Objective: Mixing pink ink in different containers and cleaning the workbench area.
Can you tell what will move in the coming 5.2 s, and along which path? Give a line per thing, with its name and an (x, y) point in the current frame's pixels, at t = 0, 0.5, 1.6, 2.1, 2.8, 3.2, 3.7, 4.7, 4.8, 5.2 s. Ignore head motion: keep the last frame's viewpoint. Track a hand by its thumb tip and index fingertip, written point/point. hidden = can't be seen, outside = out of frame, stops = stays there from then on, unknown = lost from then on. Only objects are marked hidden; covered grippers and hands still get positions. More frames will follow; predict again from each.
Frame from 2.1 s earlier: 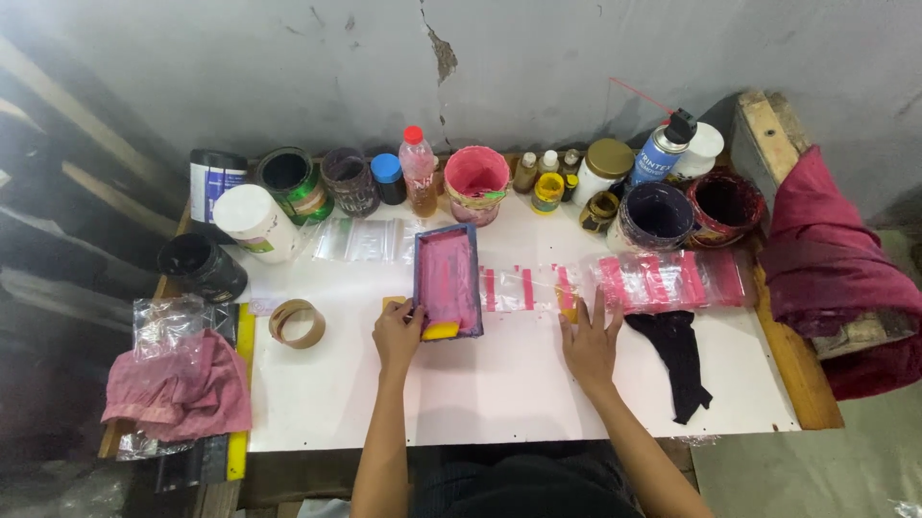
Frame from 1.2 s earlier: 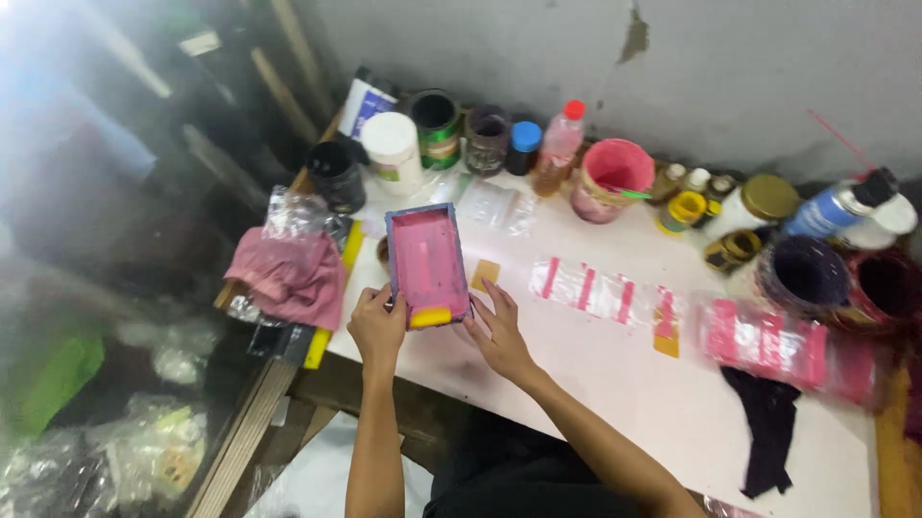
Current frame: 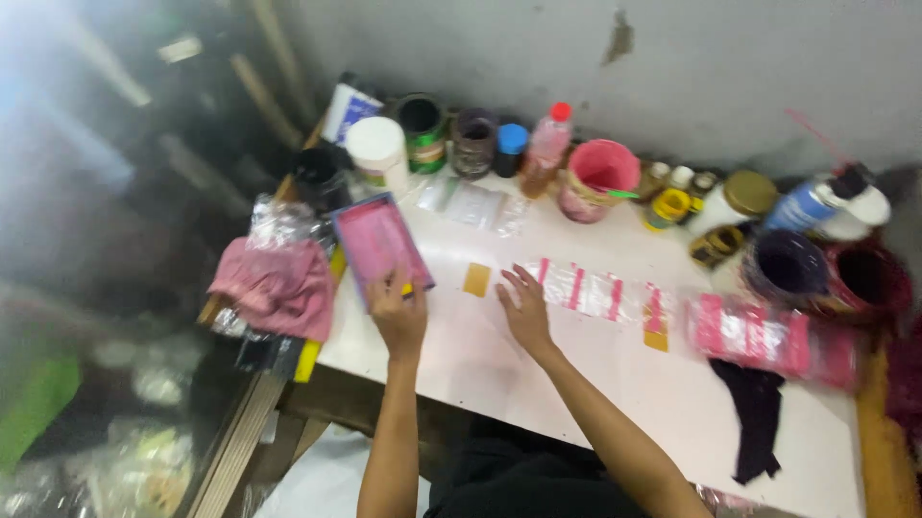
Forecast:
strip of clear bags with pink stripes: (598, 295) (592, 293) (614, 290) (729, 326) (769, 339) (780, 338) hidden hidden hidden hidden
black wiping cloth: (753, 413) (753, 413) (753, 413) (753, 413) (753, 413) (749, 391) (628, 379) (595, 397) (595, 399) (601, 366)
left hand: (415, 276)/(404, 265) (522, 277)/(512, 267) (541, 271)/(538, 255) (637, 295)/(653, 287) (696, 324)/(704, 302) (643, 352)/(643, 342) (619, 380)/(598, 364) (588, 381)/(579, 354) (588, 375)/(579, 351) (560, 331)/(553, 310)
right hand: (499, 288)/(503, 271) (677, 322)/(679, 313) (697, 319)/(703, 305) (817, 373)/(827, 345) (849, 371)/(858, 349) (724, 413)/(733, 393) (601, 398)/(593, 373) (623, 393)/(623, 391) (634, 388)/(624, 391) (609, 367)/(599, 359)

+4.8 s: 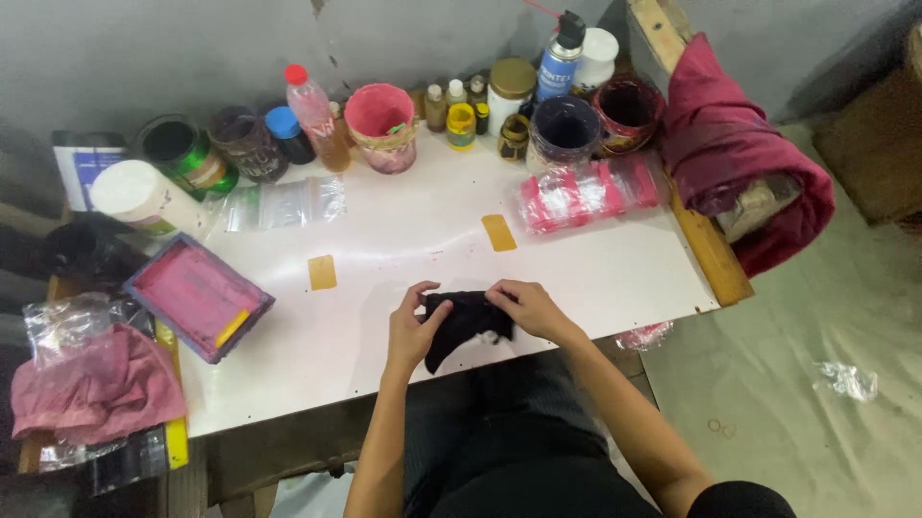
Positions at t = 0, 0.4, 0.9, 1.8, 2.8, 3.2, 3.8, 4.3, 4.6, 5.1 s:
black wiping cloth: (464, 321) (466, 289) (456, 186) (473, 191) (403, 292) (388, 231) (343, 251) (416, 247) (434, 232) (354, 303)
left hand: (445, 304)/(431, 287) (407, 279)/(392, 264) (343, 293)/(336, 284) (341, 291)/(336, 282) (302, 302)/(320, 290) (295, 304)/(317, 292) (298, 303)/(318, 290) (297, 310)/(314, 295) (301, 304)/(319, 290) (301, 304)/(310, 293)
right hand: (487, 293)/(486, 300) (472, 287)/(462, 284) (445, 189)/(444, 168) (463, 199)/(475, 174) (404, 317)/(387, 288) (374, 251)/(376, 222) (338, 273)/(328, 251) (412, 269)/(404, 242) (416, 253)/(422, 222) (341, 344)/(327, 322)

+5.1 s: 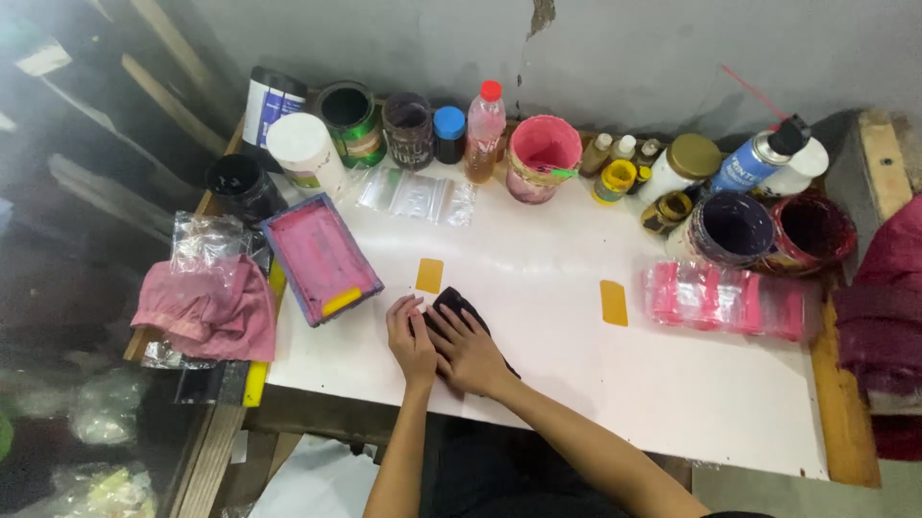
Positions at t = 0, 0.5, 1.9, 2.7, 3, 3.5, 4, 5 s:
black wiping cloth: (455, 325) (471, 358) (474, 361) (517, 279) (564, 256) (447, 310) (589, 243) (511, 277)
right hand: (429, 358)/(421, 329) (453, 386)/(444, 354) (452, 385)/(442, 354) (502, 293)/(501, 265) (538, 254)/(560, 237) (428, 338)/(419, 316) (572, 240)/(593, 222) (490, 289)/(499, 261)

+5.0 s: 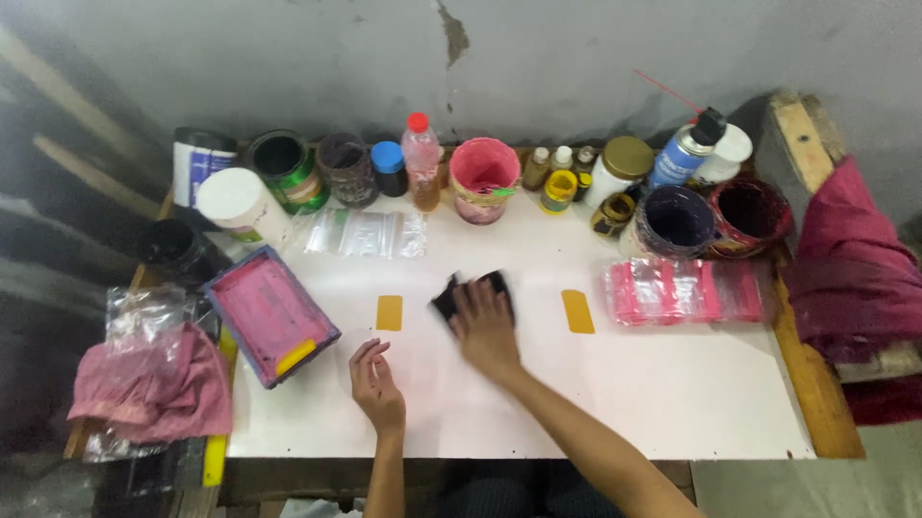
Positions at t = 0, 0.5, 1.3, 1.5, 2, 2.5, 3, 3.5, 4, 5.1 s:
black wiping cloth: (473, 304) (358, 304) (272, 424) (340, 426) (536, 282) (475, 250) (536, 305) (583, 353) (507, 407) (691, 382)
left hand: (377, 359)/(385, 345) (398, 372)/(397, 357) (382, 385)/(377, 360) (395, 357)/(393, 339) (445, 333)/(443, 323) (418, 336)/(408, 324) (423, 331)/(416, 320) (423, 330)/(421, 324) (425, 333)/(425, 328) (428, 332)/(429, 328)
right hand: (453, 319)/(459, 288) (345, 328)/(329, 305) (261, 458)/(236, 431) (335, 468)/(316, 436) (509, 289)/(528, 264) (461, 268)/(459, 240) (510, 317)/(531, 289) (556, 367)/(572, 336) (494, 435)/(486, 400) (658, 380)/(684, 360)

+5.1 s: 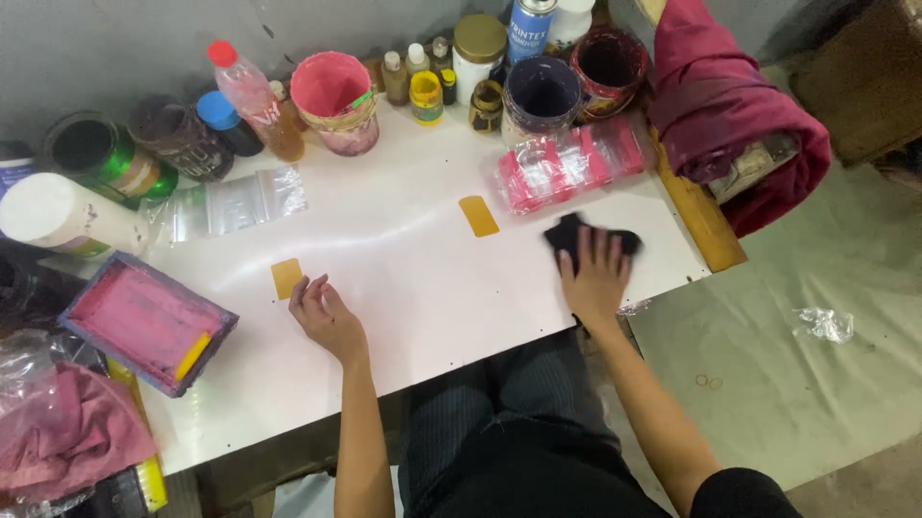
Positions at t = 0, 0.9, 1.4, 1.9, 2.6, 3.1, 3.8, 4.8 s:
black wiping cloth: (591, 248) (429, 160) (345, 273) (284, 258) (275, 290) (396, 168) (380, 174) (612, 225)
left hand: (324, 285)/(326, 281) (321, 285)/(323, 278) (306, 292)/(296, 286) (327, 307)/(323, 302) (324, 308)/(317, 302) (325, 305)/(312, 298) (327, 303)/(312, 297) (324, 297)/(312, 290)
right hand: (562, 255)/(582, 229) (406, 169)/(418, 142) (354, 307)/(336, 287) (279, 300)/(263, 270) (286, 333)/(256, 319) (386, 189)/(383, 161) (375, 196)/(364, 172) (592, 230)/(605, 206)

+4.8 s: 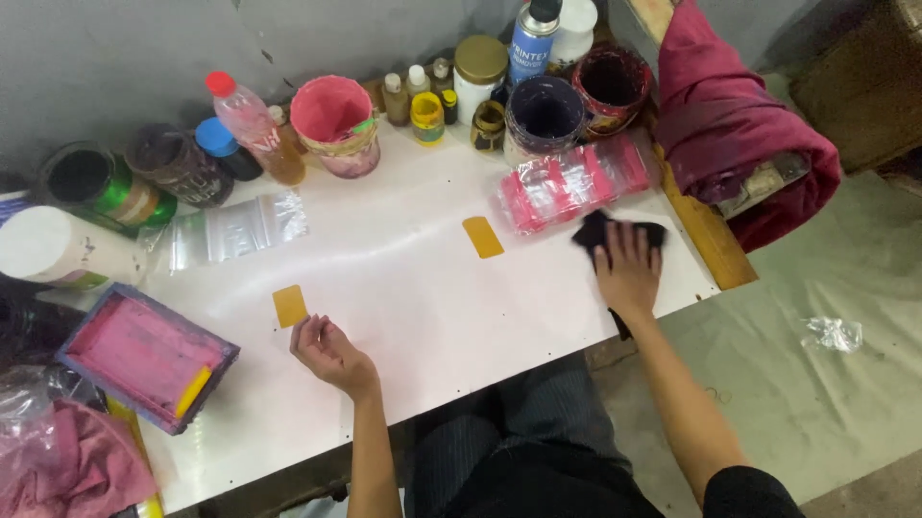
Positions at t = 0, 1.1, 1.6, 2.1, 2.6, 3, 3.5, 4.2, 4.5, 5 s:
black wiping cloth: (618, 245) (324, 250) (319, 300) (429, 191) (505, 284) (535, 275) (551, 297) stops
pink ink tub: (336, 125) (336, 125) (336, 125) (336, 125) (336, 125) (334, 128) (389, 230) (402, 243) (403, 244) (412, 244)
green-handled ink spatula: (359, 134) (359, 134) (359, 134) (359, 134) (359, 134) (356, 136) (424, 268) (452, 250) (454, 258) (462, 226)
left hand: (325, 327)/(312, 321) (354, 375)/(352, 359) (323, 356)/(312, 340) (345, 289)/(302, 269) (390, 164)/(310, 149) (374, 140)/(309, 119) (424, 247)/(343, 225) (427, 264)/(364, 234) (415, 256)/(364, 236) (417, 257)/(383, 232)
right hand: (597, 249)/(610, 224) (324, 281)/(317, 244) (339, 331)/(313, 304) (411, 207)/(431, 174) (503, 318)/(495, 278) (538, 305)/(536, 273) (430, 315)/(433, 259) (450, 256)/(483, 248) (455, 269)/(486, 274) (500, 234)/(485, 226)

